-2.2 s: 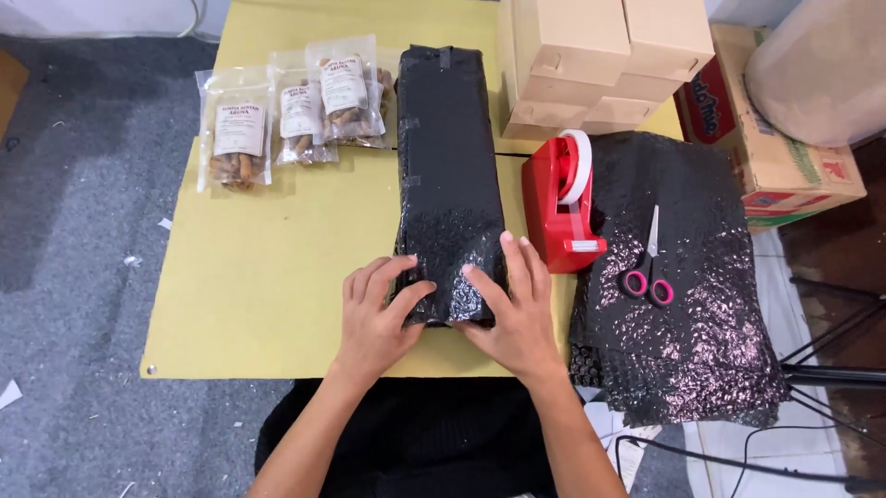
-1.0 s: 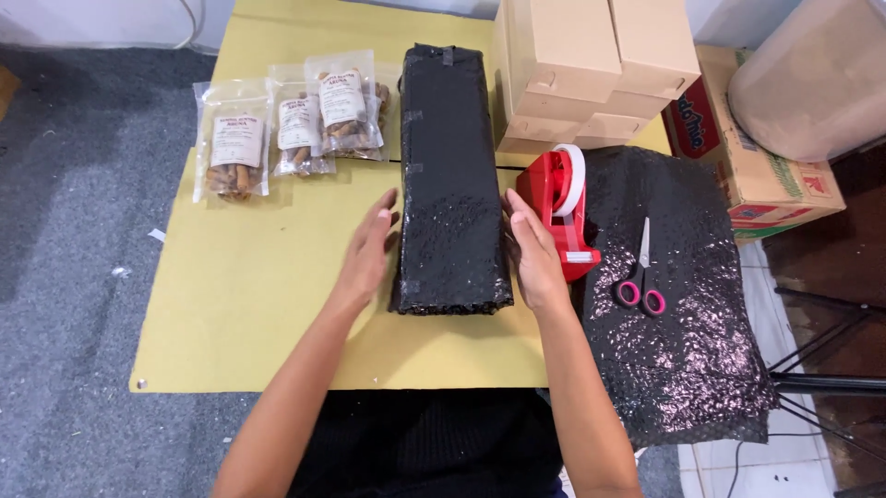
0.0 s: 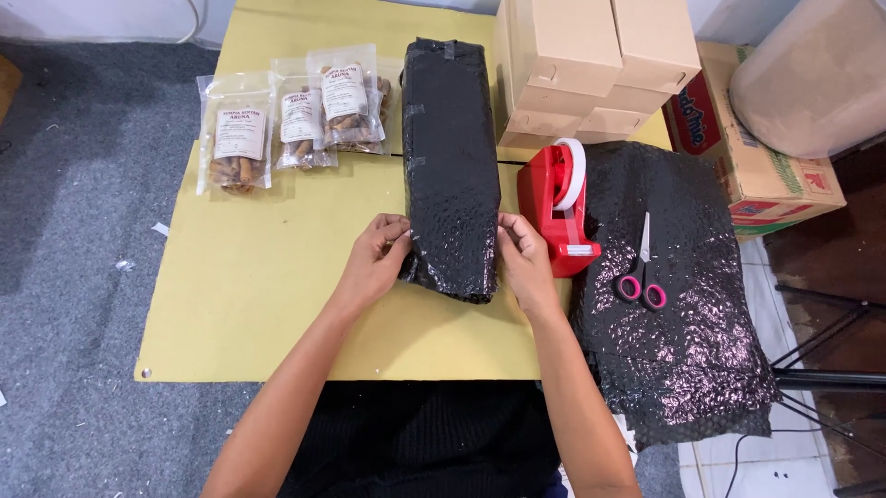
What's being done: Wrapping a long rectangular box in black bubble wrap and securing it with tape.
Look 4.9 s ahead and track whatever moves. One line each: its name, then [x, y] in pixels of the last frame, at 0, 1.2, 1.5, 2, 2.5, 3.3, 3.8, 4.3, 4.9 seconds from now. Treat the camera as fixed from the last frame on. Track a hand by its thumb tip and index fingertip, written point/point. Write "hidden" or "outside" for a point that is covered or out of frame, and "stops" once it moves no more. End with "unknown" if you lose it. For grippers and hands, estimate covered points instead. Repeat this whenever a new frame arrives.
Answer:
left hand: [405, 237]/[420, 232] [409, 286]/[423, 267] [400, 246]/[412, 237] [414, 244]/[430, 245] [416, 222]/[440, 236] [450, 247]/[446, 243] [444, 246]/[444, 242] [444, 247]/[442, 234] [418, 222]/[434, 222]
right hand: [498, 228]/[489, 214] [465, 306]/[524, 225] [524, 236]/[514, 218] [505, 233]/[496, 219] [494, 231]/[483, 216] [480, 232]/[476, 232] [479, 239]/[474, 230] [500, 233]/[471, 219] [494, 233]/[466, 226]

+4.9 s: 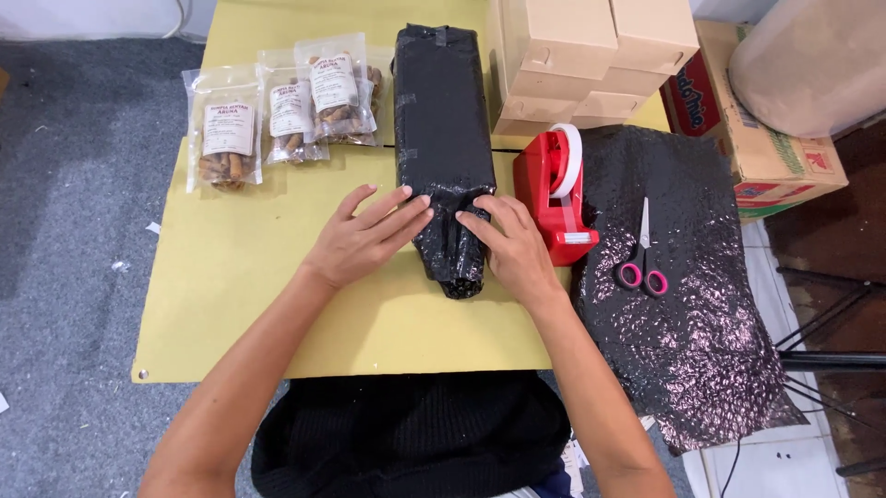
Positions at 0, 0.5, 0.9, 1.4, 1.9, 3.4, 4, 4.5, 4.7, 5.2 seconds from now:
left hand: [410, 214]/[428, 213] [422, 214]/[427, 216] [417, 220]/[426, 217] [424, 221]/[424, 215] [427, 223]/[420, 214] [406, 222]/[413, 223] [400, 223]/[406, 224] [393, 227]/[404, 224] [410, 234]/[420, 224] [409, 223]/[393, 194]
right hand: [489, 222]/[461, 216] [498, 234]/[502, 227] [438, 317]/[436, 302] [444, 311]/[441, 276] [436, 309]/[424, 271] [486, 240]/[473, 208] [468, 224]/[454, 228] [470, 231]/[457, 235] [485, 227]/[470, 231] [489, 228]/[473, 232]

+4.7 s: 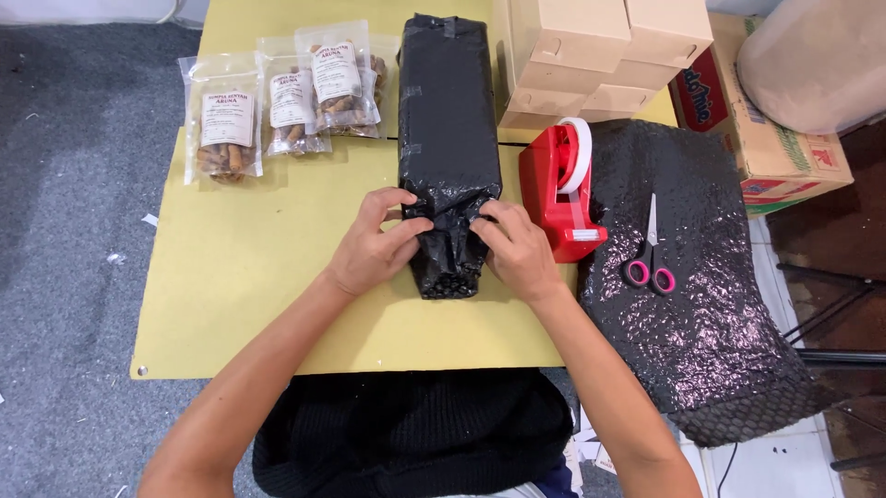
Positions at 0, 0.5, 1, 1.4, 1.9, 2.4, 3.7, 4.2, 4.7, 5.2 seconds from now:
left hand: [416, 230]/[426, 220] [414, 218]/[399, 189] [409, 223]/[420, 193] [419, 224]/[426, 225] [409, 230]/[418, 228] [396, 229]/[410, 231] [375, 234]/[393, 238] [386, 235]/[393, 233] [401, 252]/[412, 243] [410, 248]/[421, 242]
right hand: [492, 224]/[477, 227] [496, 225]/[480, 229] [492, 225]/[475, 229] [497, 226]/[476, 217] [475, 202]/[457, 204] [451, 228]/[445, 230] [437, 269]/[430, 240] [430, 280]/[429, 235] [462, 251]/[440, 240] [466, 258]/[446, 247]

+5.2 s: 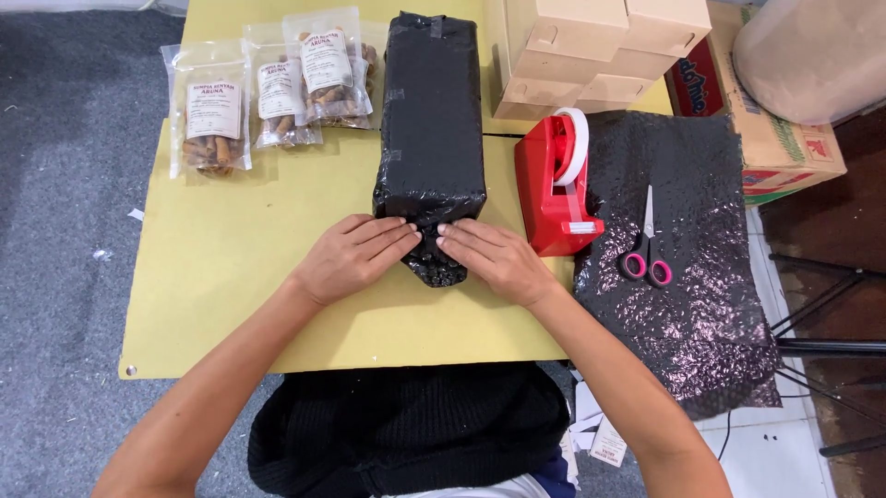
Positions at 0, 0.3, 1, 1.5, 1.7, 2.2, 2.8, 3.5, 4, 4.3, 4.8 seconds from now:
left hand: [404, 242]/[415, 236] [409, 246]/[416, 241] [409, 238]/[413, 228] [414, 245]/[414, 232] [422, 244]/[416, 234] [416, 216]/[415, 214] [415, 216]/[413, 217] [426, 212]/[423, 194] [430, 201]/[422, 198] [427, 195]/[417, 192] [431, 193]/[432, 193]
right hand: [461, 252]/[440, 241] [468, 245]/[445, 240] [462, 239]/[463, 223] [459, 235]/[469, 225] [459, 232]/[475, 221] [462, 228]/[482, 222] [457, 238]/[474, 215] [463, 214]/[480, 217] [463, 206]/[481, 217] [464, 200]/[488, 199] [464, 196]/[462, 187]

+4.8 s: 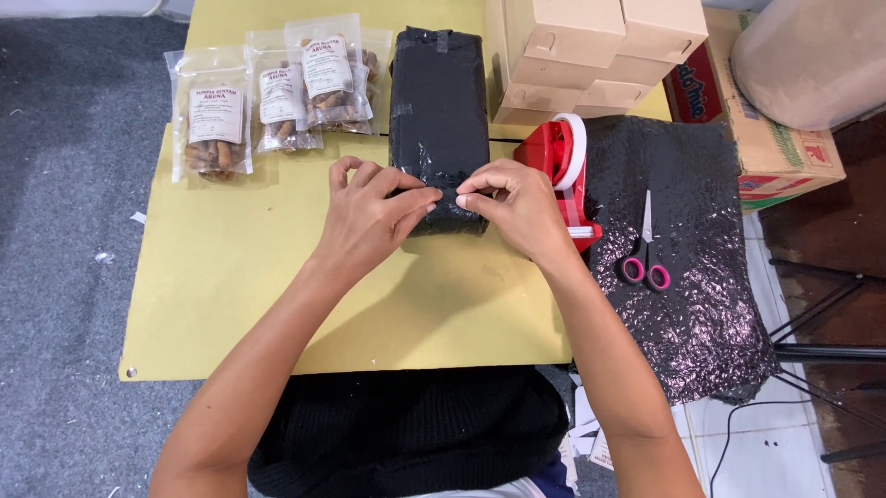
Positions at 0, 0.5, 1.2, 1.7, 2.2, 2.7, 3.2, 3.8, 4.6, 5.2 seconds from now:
piece of clear tape: hidden hidden hidden hidden hidden hidden hidden hidden [578, 210] [580, 246]
left hand: [430, 197]/[432, 197] [431, 195]/[428, 192] [393, 212]/[388, 204] [394, 235]/[390, 229] [403, 235]/[385, 210] [452, 237]/[457, 201] [458, 232]/[460, 200] [464, 235]/[462, 195] stops
right hand: [463, 200]/[461, 191] [451, 213]/[445, 202] [439, 216]/[437, 197] [440, 215]/[437, 198] [449, 210]/[437, 197] [476, 191]/[462, 158] [464, 188]/[459, 174] [568, 174]/[567, 171] [575, 222]/[576, 216] [572, 256]/[577, 248]

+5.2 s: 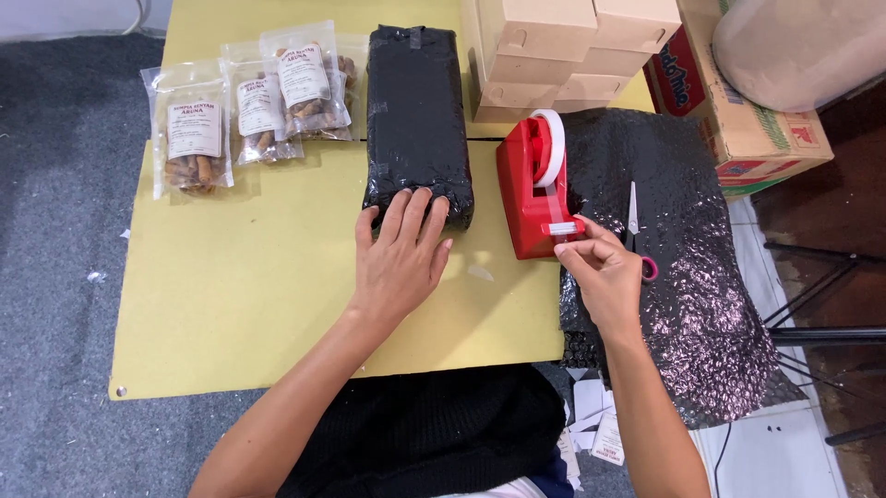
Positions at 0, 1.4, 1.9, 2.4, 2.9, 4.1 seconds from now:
piece of clear tape: [563, 242] [440, 175] [441, 182] [445, 188] [445, 188] hidden
left hand: [447, 237]/[443, 201] [438, 241]/[443, 202] [436, 241]/[439, 197] [440, 239]/[440, 196] [351, 150]/[365, 118] [446, 244]/[399, 186]
right hand: [557, 253]/[562, 244] [453, 186]/[432, 123] [446, 196]/[449, 122] [489, 182]/[493, 135] [465, 226]/[485, 195] [489, 131]/[472, 131]

